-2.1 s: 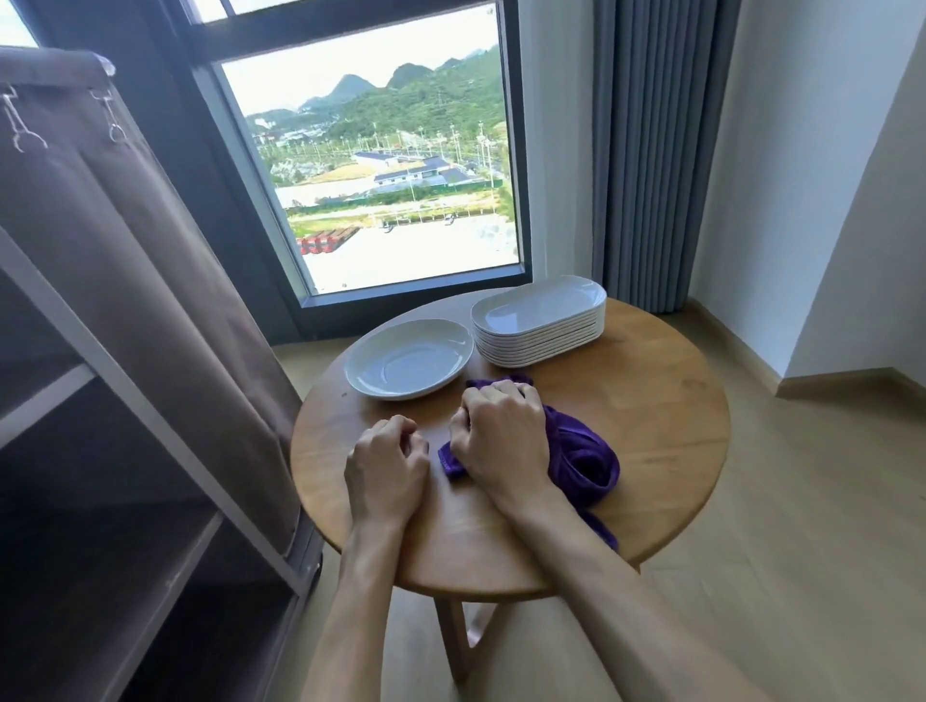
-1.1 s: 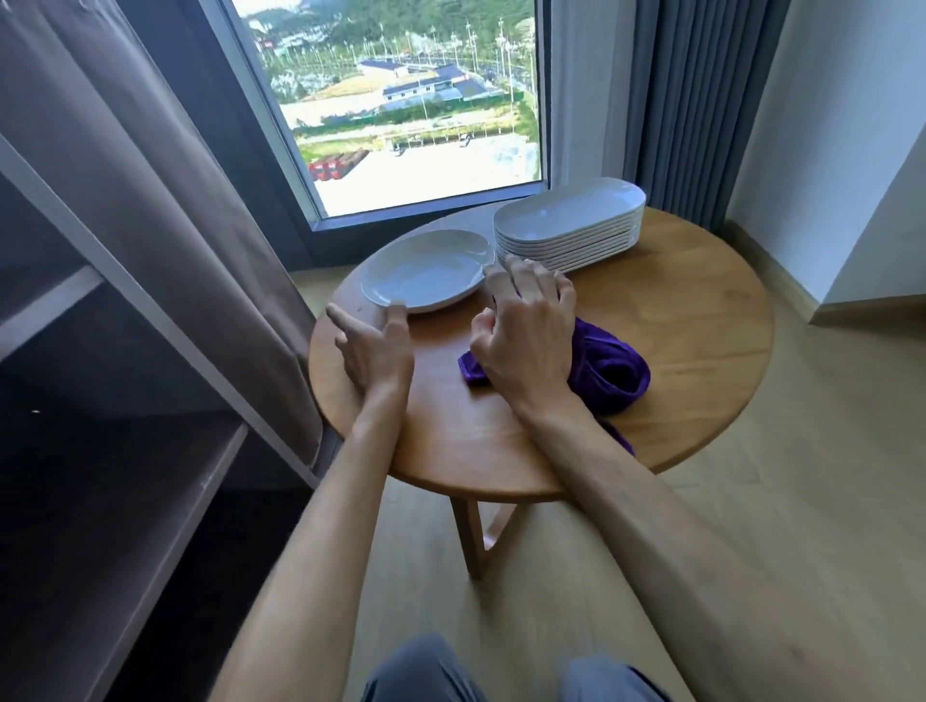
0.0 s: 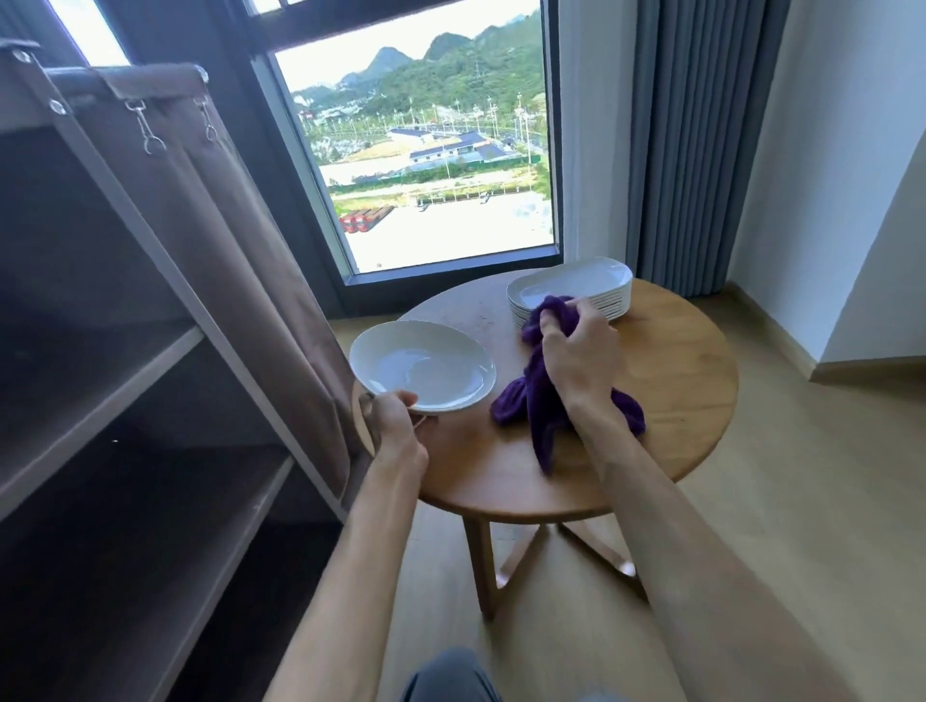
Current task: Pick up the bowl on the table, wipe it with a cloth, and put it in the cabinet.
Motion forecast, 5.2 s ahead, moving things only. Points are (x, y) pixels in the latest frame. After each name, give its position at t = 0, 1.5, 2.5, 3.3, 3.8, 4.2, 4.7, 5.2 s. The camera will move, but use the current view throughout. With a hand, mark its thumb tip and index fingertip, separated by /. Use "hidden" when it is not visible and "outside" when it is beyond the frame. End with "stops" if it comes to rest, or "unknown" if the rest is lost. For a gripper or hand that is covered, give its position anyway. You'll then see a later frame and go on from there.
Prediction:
round white shallow bowl: (422, 365) (468, 380) (458, 382) (452, 355) (446, 382) (483, 379) (449, 348) (516, 374)
purple cloth: (547, 379) (502, 316) (487, 371) (434, 350) (492, 401) (446, 300) (482, 407) (476, 323)
left hand: (418, 403)/(397, 381) (442, 415)/(431, 349) (402, 368)/(405, 352) (380, 342)/(407, 340) (401, 361)/(395, 345) (436, 344)/(430, 319) (389, 338)/(405, 332) (447, 354)/(461, 337)
right hand: (547, 309)/(552, 316) (511, 316)/(536, 291) (485, 377)/(494, 379) (420, 366)/(412, 364) (501, 400)/(505, 399) (451, 294)/(457, 295) (476, 397)/(483, 395) (461, 315)/(464, 321)

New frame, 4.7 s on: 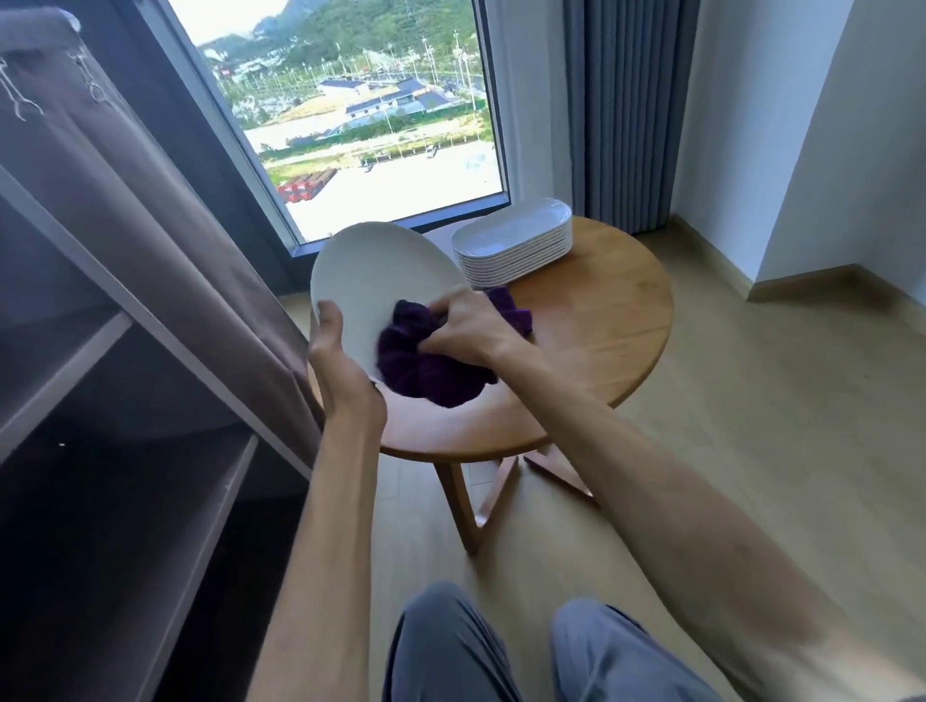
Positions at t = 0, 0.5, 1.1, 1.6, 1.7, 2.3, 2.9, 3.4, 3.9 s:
round white shallow bowl: (391, 301) (458, 318) (374, 300) (413, 301) (392, 298) (431, 300) (388, 297) (395, 294) (425, 320)
purple cloth: (431, 356) (413, 272) (428, 311) (419, 271) (427, 288) (424, 267) (441, 292) (447, 289) (462, 230)
left hand: (326, 297)/(344, 290) (386, 306)/(400, 289) (309, 306)/(317, 292) (346, 293)/(356, 279) (328, 299)/(349, 284) (354, 288)/(370, 273) (347, 310)/(341, 296) (419, 341)/(411, 351) (392, 324)/(386, 311)
right hand: (425, 347)/(430, 344) (398, 266)/(400, 271) (423, 291)/(465, 256) (344, 277)/(336, 232) (357, 305)/(343, 269) (366, 251)/(357, 232) (439, 295)/(448, 272) (456, 260)/(457, 258) (481, 219)/(435, 222)

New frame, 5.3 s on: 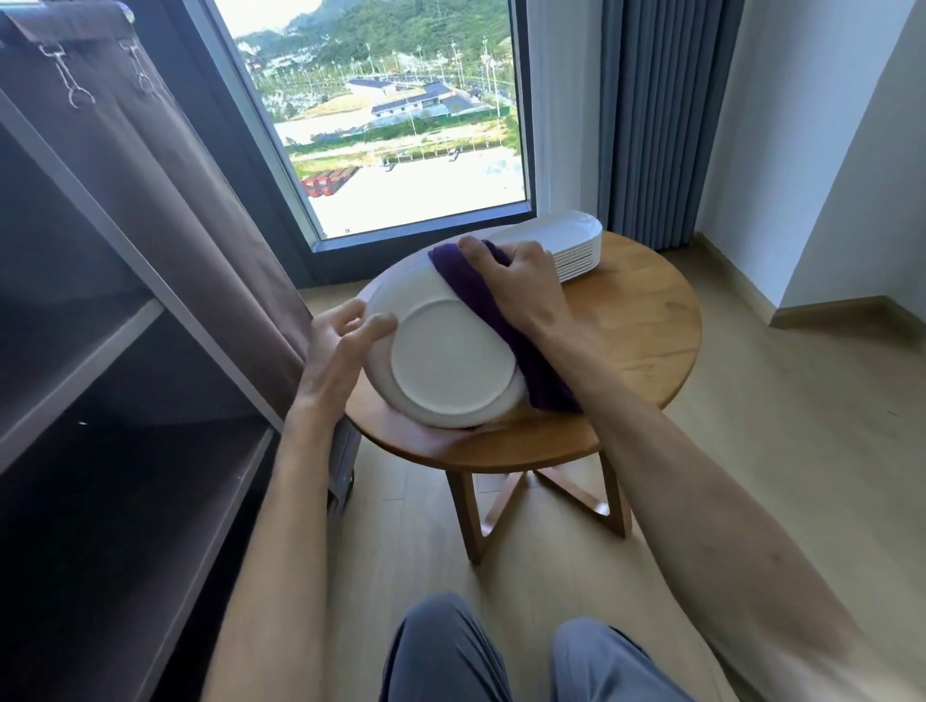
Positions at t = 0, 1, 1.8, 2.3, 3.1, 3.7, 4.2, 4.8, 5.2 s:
round white shallow bowl: (446, 342) (441, 356) (430, 330) (435, 340) (399, 305) (451, 350) (467, 323) (423, 306) (435, 279)
purple cloth: (499, 311) (449, 304) (471, 322) (488, 346) (505, 331) (514, 320) (507, 306) (514, 349) (529, 366)
left hand: (394, 313)/(398, 316) (436, 319)/(407, 295) (383, 306)/(427, 334) (423, 371)/(417, 315) (394, 365)/(383, 309) (399, 392)/(427, 348) (483, 356)/(460, 362) (397, 313)/(384, 305) (401, 276)/(433, 283)
right hand: (462, 235)/(497, 291) (425, 253)/(466, 300) (469, 264)/(479, 294) (448, 302)/(471, 299) (501, 263)/(499, 299) (543, 222)/(524, 252) (493, 200)/(508, 243) (530, 255)/(515, 263) (461, 295)/(462, 289)

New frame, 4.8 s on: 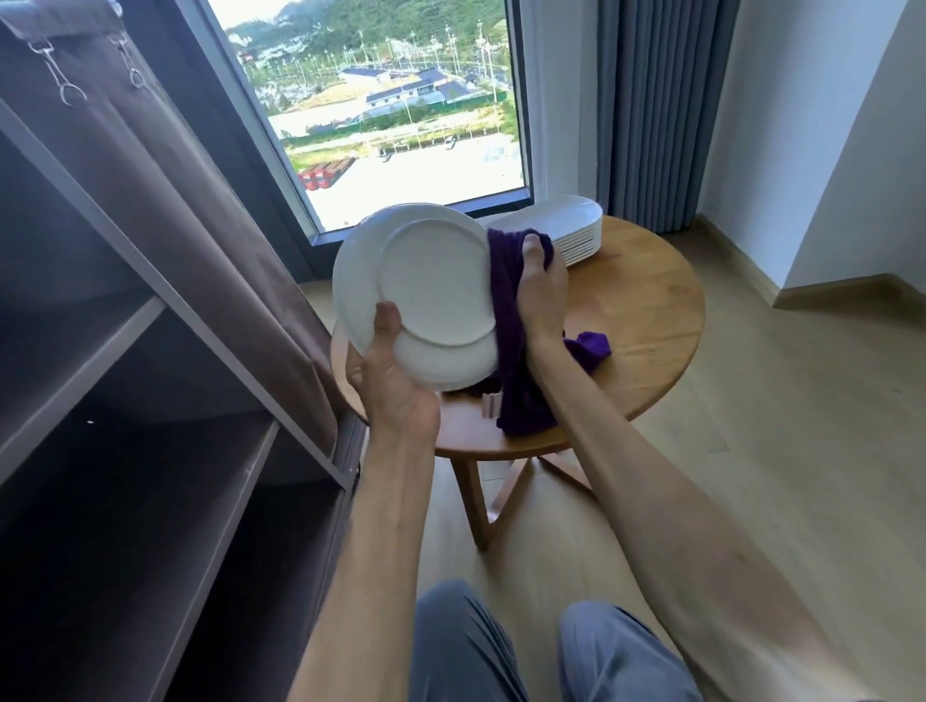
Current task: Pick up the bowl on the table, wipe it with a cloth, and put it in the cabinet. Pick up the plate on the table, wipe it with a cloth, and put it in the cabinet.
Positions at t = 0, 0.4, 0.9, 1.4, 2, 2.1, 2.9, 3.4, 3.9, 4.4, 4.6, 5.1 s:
round white shallow bowl: (424, 295) (435, 268) (439, 283) (448, 308) (264, 277) (172, 286) hidden hidden hidden hidden hidden hidden
purple cloth: (517, 336) (532, 352) (487, 337) (521, 367) (521, 367) (521, 367) (521, 367) (521, 367) (521, 367) (521, 367) (516, 376) (523, 341)
left hand: (399, 302)/(385, 295) (401, 266)/(434, 271) (446, 281)/(461, 321) (489, 333)/(464, 352) (293, 329)/(108, 290) (208, 342)/outside unknown
right hand: (530, 241)/(515, 249) (462, 282)/(463, 277) (442, 190)/(446, 205) (495, 214)/(483, 244) (345, 249)/(353, 234) (264, 235)/(274, 233) outside outside outside (308, 276)/(299, 269) (492, 307)/(500, 297) (543, 311)/(542, 296)

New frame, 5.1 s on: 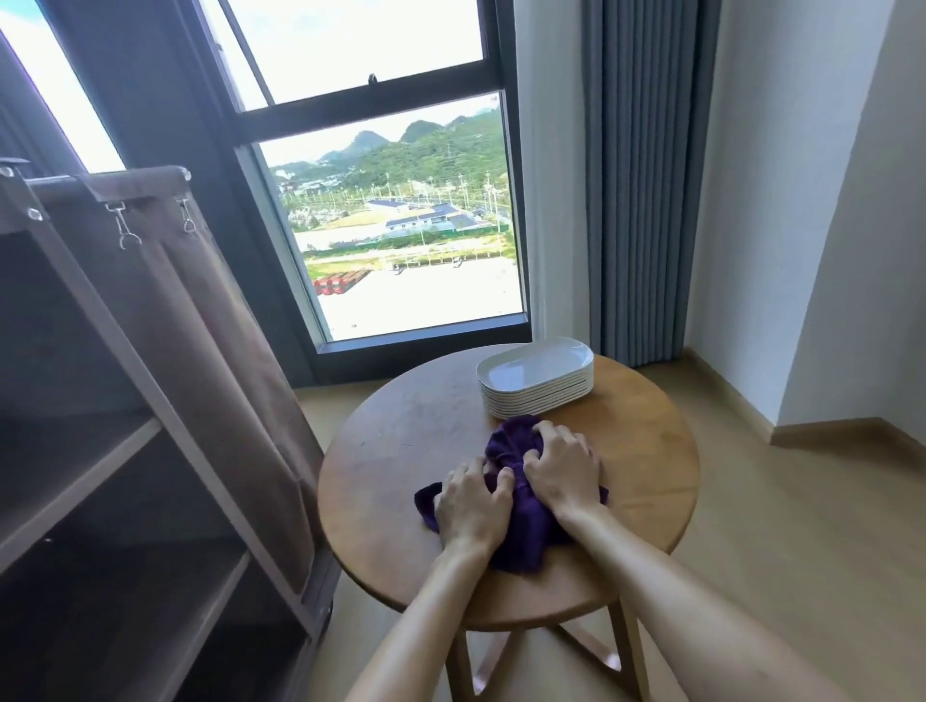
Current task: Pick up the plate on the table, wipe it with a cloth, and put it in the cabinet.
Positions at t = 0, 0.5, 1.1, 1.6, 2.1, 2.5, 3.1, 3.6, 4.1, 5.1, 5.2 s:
purple cloth: (515, 495) (582, 446) (576, 430) (513, 435) (510, 437) (523, 456) (542, 485) (503, 451) (457, 431) (448, 505) (449, 485)
stack of white oval plates: (537, 385) (540, 381) (511, 381) (409, 405) (401, 413) (434, 434) (448, 466) stops
white oval plate: (535, 363) (540, 355) (511, 358) (405, 382) (396, 389) (428, 407) (442, 432) (432, 422) (397, 380) (377, 431) (368, 450)
left hand: (502, 466)/(490, 465) (505, 368)/(489, 390) (480, 387)/(473, 399) (373, 421)/(367, 431) (366, 429)/(361, 437) (390, 445)/(390, 447) (382, 454)/(388, 462) (391, 452)/(396, 437) (428, 454)/(382, 416) (384, 459)/(378, 406) (359, 464)/(364, 418)
right hand: (537, 453)/(536, 436) (631, 404)/(629, 391) (553, 355)/(558, 353) (468, 387)/(439, 372) (494, 384)/(481, 385) (518, 395)/(511, 393) (567, 401)/(563, 400) (494, 326)/(484, 320) (419, 401)/(510, 382) (437, 402)/(443, 404) (441, 391)/(456, 395)

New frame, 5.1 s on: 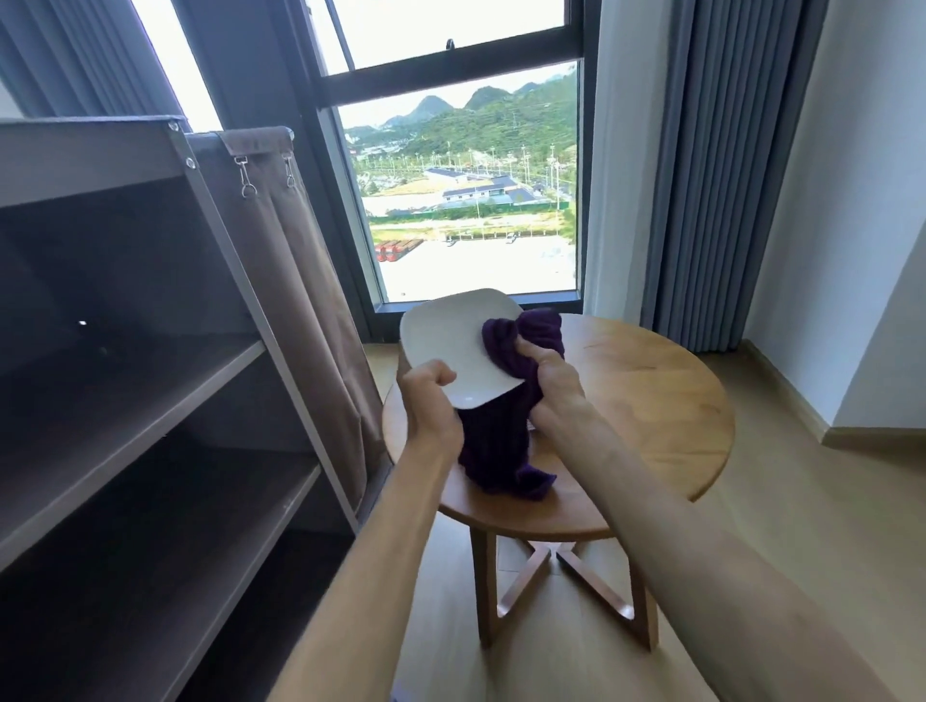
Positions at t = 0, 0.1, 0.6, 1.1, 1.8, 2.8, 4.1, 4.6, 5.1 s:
purple cloth: (512, 405) (516, 392) (455, 330) (421, 334) (523, 367) (513, 353) (515, 361) (553, 403) (556, 398)
white oval plate: (463, 344) (459, 355) (439, 365) (420, 375) (458, 350) (480, 347) (482, 359) (493, 358) (493, 382)
left hand: (456, 379)/(451, 341) (437, 380)/(441, 347) unknown
right hand: (499, 345)/(502, 350) (503, 337)/(514, 344) (418, 318)/(436, 318) (424, 342)/(411, 369) (508, 299)/(503, 322) (513, 315)/(506, 323) (508, 326)/(509, 325) (550, 382)/(531, 360) (544, 351)/(530, 341)

